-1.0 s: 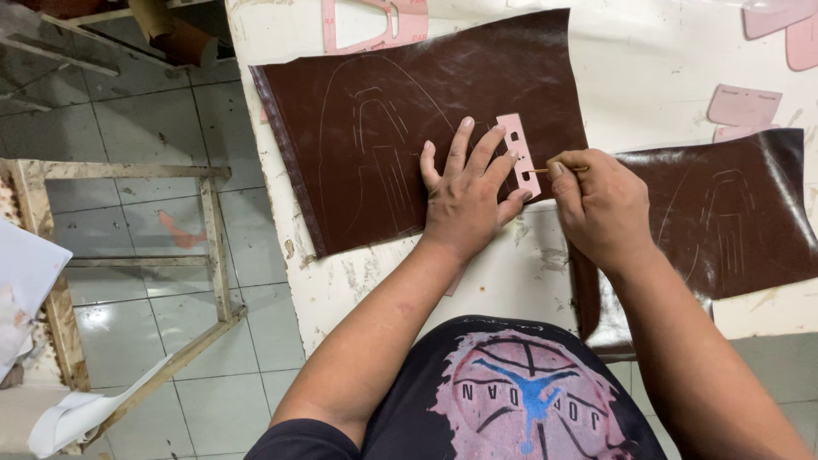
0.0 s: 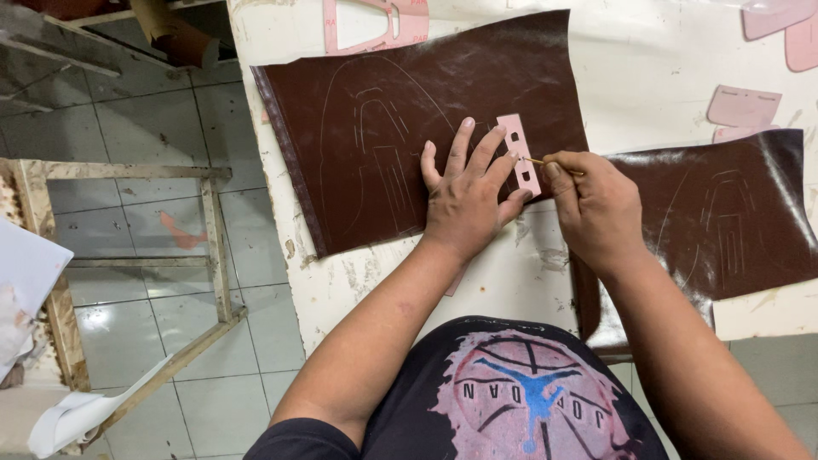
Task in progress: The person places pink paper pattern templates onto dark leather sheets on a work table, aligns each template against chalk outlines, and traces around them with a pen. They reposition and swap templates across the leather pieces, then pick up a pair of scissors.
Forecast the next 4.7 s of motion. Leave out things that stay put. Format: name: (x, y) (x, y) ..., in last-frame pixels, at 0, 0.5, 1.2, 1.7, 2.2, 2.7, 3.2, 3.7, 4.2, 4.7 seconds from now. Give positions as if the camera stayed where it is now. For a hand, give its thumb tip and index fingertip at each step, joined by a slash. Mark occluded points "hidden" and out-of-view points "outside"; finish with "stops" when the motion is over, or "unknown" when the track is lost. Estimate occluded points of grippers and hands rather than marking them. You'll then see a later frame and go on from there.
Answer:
dark brown leather sheet: (562, 185) (562, 185) (569, 183) (567, 214) (587, 201) (659, 189) (659, 189) (659, 189) (659, 189) (624, 177)
pink strip template with small holes: (519, 156) (519, 154) (482, 248) (469, 244) (469, 244) (469, 244) (487, 234) (532, 235) (541, 229) (515, 244)
pink strip template with long slot: hidden hidden hidden outside outside outside outside outside (646, 240) (552, 231)
thin gold pen: (552, 162) (544, 160) (690, 290) (721, 320) outside outside outside outside (763, 286) (805, 231)
left hand: (529, 198)/(513, 163) (530, 194)/(515, 157) (489, 295)/(484, 265) (457, 328)/(450, 296) (480, 320)/(473, 290) (587, 323)/(557, 290) (597, 302)/(556, 279) (613, 313)/(601, 292) (624, 300)/(602, 276) (552, 284)/(541, 266)
right hand: (549, 168)/(553, 161) (542, 166)/(546, 161) (677, 291)/(684, 268) (701, 315)/(712, 284) (814, 282)/outside outside outside outside (753, 300)/(739, 284) (790, 248)/(787, 223)

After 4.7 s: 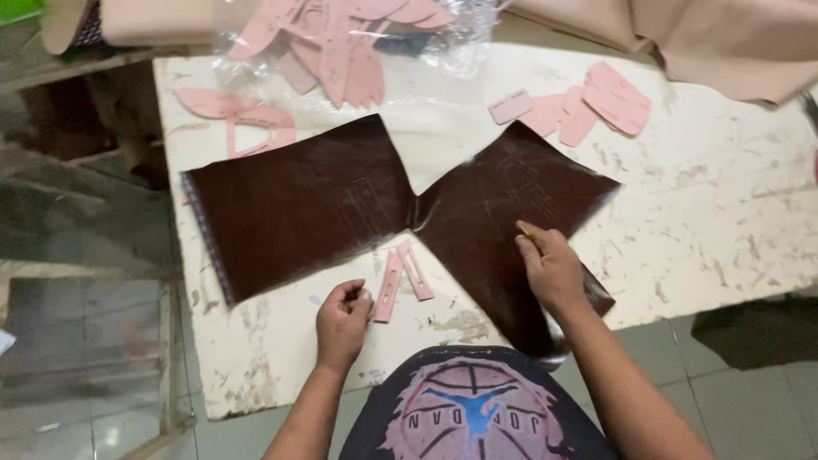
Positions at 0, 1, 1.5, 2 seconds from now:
dark brown leather sheet: (417, 212) (456, 204) (452, 203) (414, 216)
red-handled scissors: (812, 121) hidden hidden (593, 374)
left hand: (367, 295)/(364, 284) (508, 289)/(493, 286) (520, 269)/(517, 275) (485, 288)/(481, 299)

